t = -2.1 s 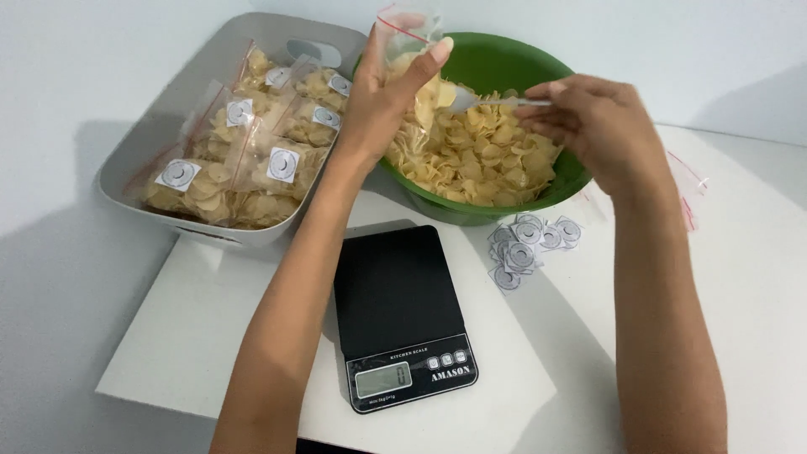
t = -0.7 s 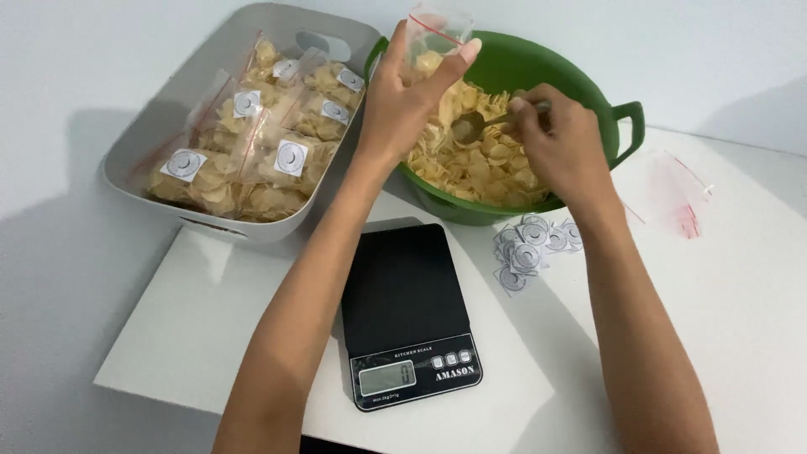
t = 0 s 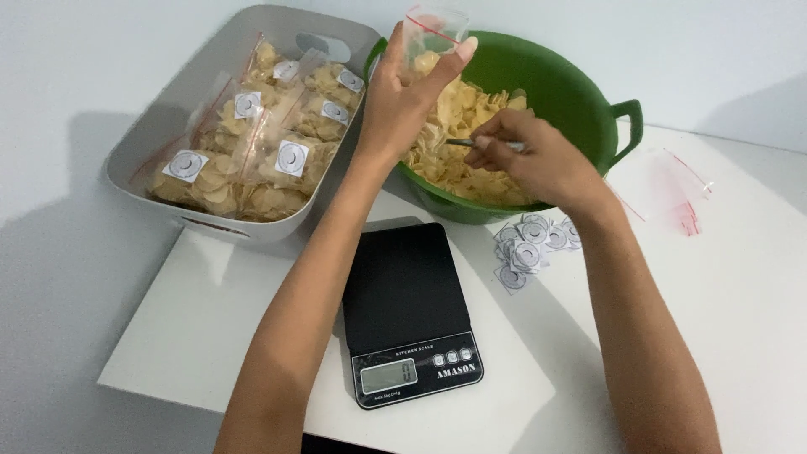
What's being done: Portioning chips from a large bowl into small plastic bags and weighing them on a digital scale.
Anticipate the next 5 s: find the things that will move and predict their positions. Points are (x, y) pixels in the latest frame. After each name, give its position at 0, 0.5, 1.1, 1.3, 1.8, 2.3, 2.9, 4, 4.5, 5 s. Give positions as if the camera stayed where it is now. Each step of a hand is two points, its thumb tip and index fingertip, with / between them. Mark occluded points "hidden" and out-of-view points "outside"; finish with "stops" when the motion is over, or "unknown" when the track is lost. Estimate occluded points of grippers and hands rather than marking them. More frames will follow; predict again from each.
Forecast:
clear zip bag of chips: (429, 61) (426, 61) (423, 60) (429, 65) (467, 81) (456, 75) (500, 93) (479, 176) (437, 180) (398, 227)
metal spoon: (477, 144) (482, 142) (497, 126) (531, 95) (590, 47) (535, 115) (510, 184) stops
left hand: (463, 51)/(450, 35) (459, 50)/(449, 39) (456, 46)/(446, 38) (462, 57)/(401, 20) (497, 94)/(463, 53) (482, 86)/(452, 44) (515, 129)/(510, 33) (490, 199)/(489, 133) (446, 154)/(401, 139) (388, 201)/(373, 225)
right hand: (477, 139)/(476, 148) (504, 140)/(488, 140) (519, 128)/(506, 126) (566, 91)/(550, 95) (640, 42)/(607, 48) (559, 125)/(535, 117) (616, 36)/(564, 103) (533, 104)/(547, 146) (555, 65)/(523, 100) (669, 31)/(628, 51)

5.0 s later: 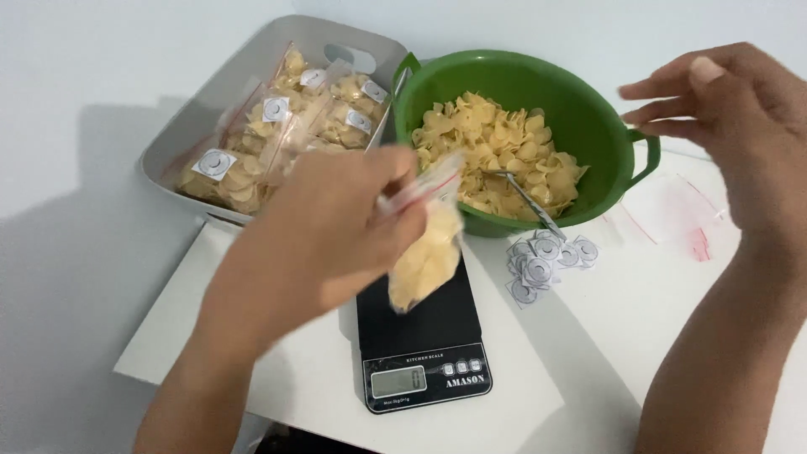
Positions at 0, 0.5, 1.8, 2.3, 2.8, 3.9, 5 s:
clear zip bag of chips: (426, 237) (414, 267) (410, 291) (410, 291) (410, 291) (420, 290) (563, 90)
left hand: (420, 211)/(404, 234) (389, 253)/(372, 283) (321, 279)/(319, 298) (338, 287)/(333, 307) (342, 290)/(339, 308) (428, 258)/(417, 293) (589, 102)/(518, 20)
right hand: (699, 68)/(657, 83) (675, 106)/(639, 93) (554, 154)/(534, 158) (554, 153)/(533, 161) (552, 156)/(533, 165) (547, 154)/(535, 132) (559, 112)/(562, 90)

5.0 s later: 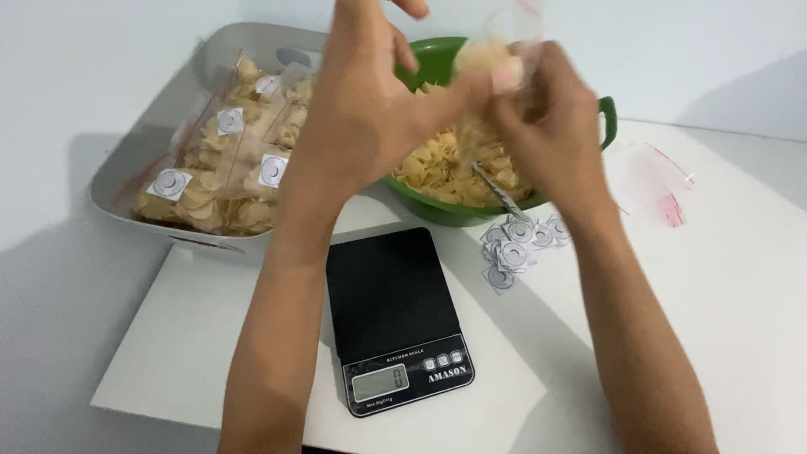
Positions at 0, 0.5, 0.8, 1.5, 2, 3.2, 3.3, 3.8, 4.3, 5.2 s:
clear zip bag of chips: (494, 69) (436, 58) (400, 59) (408, 82) (413, 82) (389, 67) (385, 65) (375, 65) (432, 84) (429, 60)
metal spoon: (497, 190) (497, 190) (486, 171) (485, 127) (499, 127) (480, 137) (483, 134) (498, 104) (590, 43) (495, 124)
left hand: (501, 78)/(424, 2) (466, 114)/outside (440, 94)/(370, 25) (434, 75)/(423, 36) (444, 77)/(430, 42) (424, 55)/(395, 30) (422, 48)/(389, 28) (401, 39)/(372, 25) (467, 99)/(429, 54) (463, 64)/(393, 16)
right hand: (498, 91)/(498, 69) (503, 66)/(502, 55) (496, 195)/(489, 172) (486, 114)/(489, 106) (516, 86)/(501, 117) (494, 121)/(480, 131) (500, 117)/(485, 130) (536, 97)/(514, 99) (642, 36)/(601, 42) (517, 106)/(498, 119)

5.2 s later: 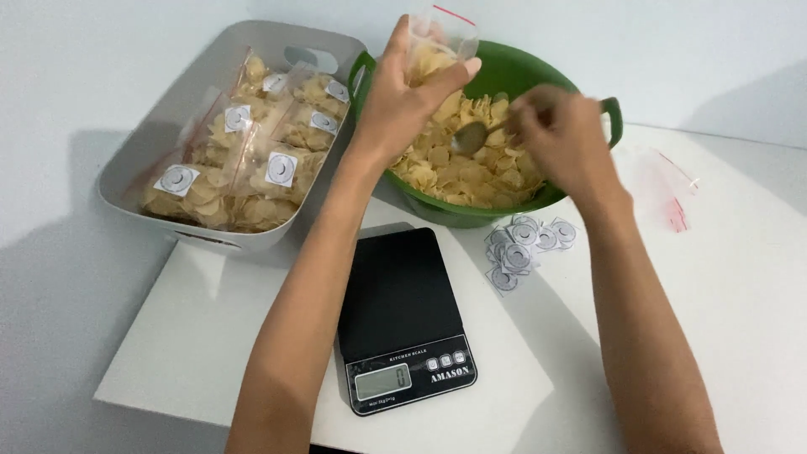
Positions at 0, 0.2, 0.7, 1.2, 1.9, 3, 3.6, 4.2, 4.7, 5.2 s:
clear zip bag of chips: (438, 61) (438, 51) (467, 79) (449, 174) (367, 272) (389, 287) (389, 287) (389, 287) (392, 284) (374, 210)
metal spoon: (502, 126) (481, 155) (483, 177) stops
left hand: (473, 66)/(403, 17) (477, 54)/(432, 51) (468, 132)/(418, 19) (456, 186)/(438, 124) (330, 235)/(315, 282) (310, 291)/(310, 301) (298, 291)/(303, 300) (305, 285)/(303, 297) (343, 280)/(350, 282) (370, 120)/(352, 155)
right hand: (524, 109)/(505, 121) (495, 168)/(486, 170) (503, 123)/(499, 129) (467, 178)/(464, 184) (481, 120)/(479, 110) (474, 142)/(470, 135) (468, 144)/(470, 147) (457, 149)/(465, 158) (464, 156)/(465, 148) (500, 92)/(487, 109)

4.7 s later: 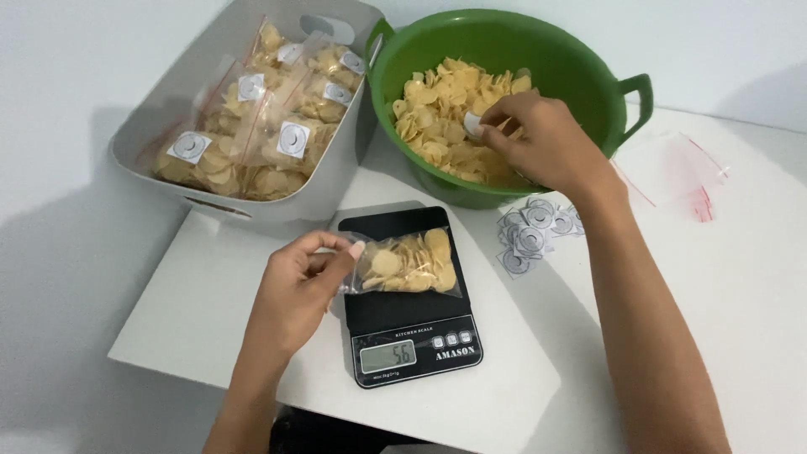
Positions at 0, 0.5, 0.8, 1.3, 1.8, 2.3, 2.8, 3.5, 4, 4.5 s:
clear zip bag of chips: (401, 262) (386, 180) (448, 133) (533, 48) (446, 30) (467, 63) (475, 77) (478, 87) (483, 88) (481, 94)
metal spoon: (492, 141) (492, 141) (492, 141) (492, 141) (492, 141) (559, 82) (629, 7) (614, 35) (610, 45) (605, 52)
left hand: (351, 256)/(359, 258) (384, 82)/(364, 120) (467, 56)/(439, 85) (540, 120)/outside (467, 88)/outside (480, 104)/(463, 50) (482, 115)/(469, 90) (479, 123)/(465, 101) (477, 131)/(466, 107) (476, 132)/(474, 98)
right hand: (481, 134)/(483, 126) (525, 60)/(509, 80) (431, 186)/(462, 36) (516, 57)/outside (519, 124)/(524, 134) (594, 58)/(594, 58) outside (718, 12)/(699, 12) (698, 14)/(678, 16) (684, 7)/(668, 19)

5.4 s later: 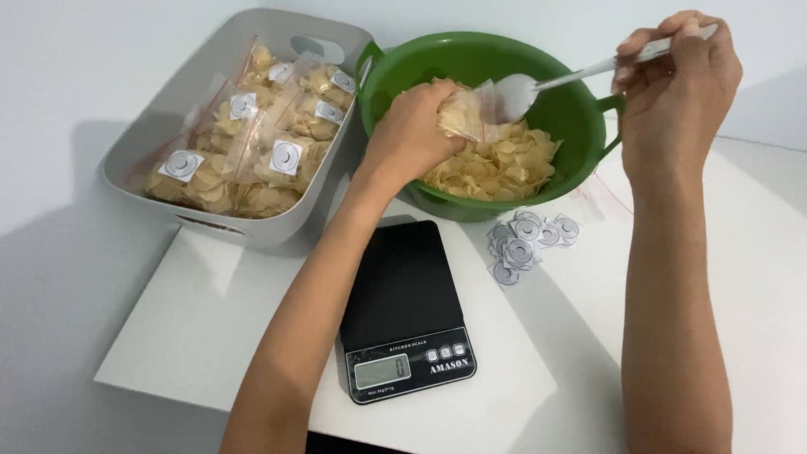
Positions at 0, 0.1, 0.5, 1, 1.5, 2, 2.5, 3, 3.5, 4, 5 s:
clear zip bag of chips: (469, 113) (470, 112) (466, 111) (457, 84) (451, 76) (452, 157) (451, 237) (340, 261) (378, 259) (405, 268) (387, 275)
metal spoon: (595, 69) (593, 68) (577, 69) (559, 94) (502, 174) (506, 181) stops
left hand: (461, 145)/(464, 111) (464, 145)/(462, 113) (464, 146)/(461, 115) (454, 119)/(424, 70) (457, 68)/(450, 38) (478, 214)/(458, 161) (499, 296)/(483, 196) (319, 225)/(328, 226) (338, 252)/(346, 271) (377, 271)/(382, 283) (295, 262)/(299, 275)
right hand: (682, 30)/(666, 40) (678, 25)/(658, 36) (661, 15)/(633, 38) (596, 55)/(602, 79) (517, 171)/(512, 184) (511, 81)/(506, 105) (444, 189)/(450, 190) (544, 59)/(519, 72) (522, 88)/(503, 94) (512, 96)/(496, 108) (491, 111)/(521, 144)

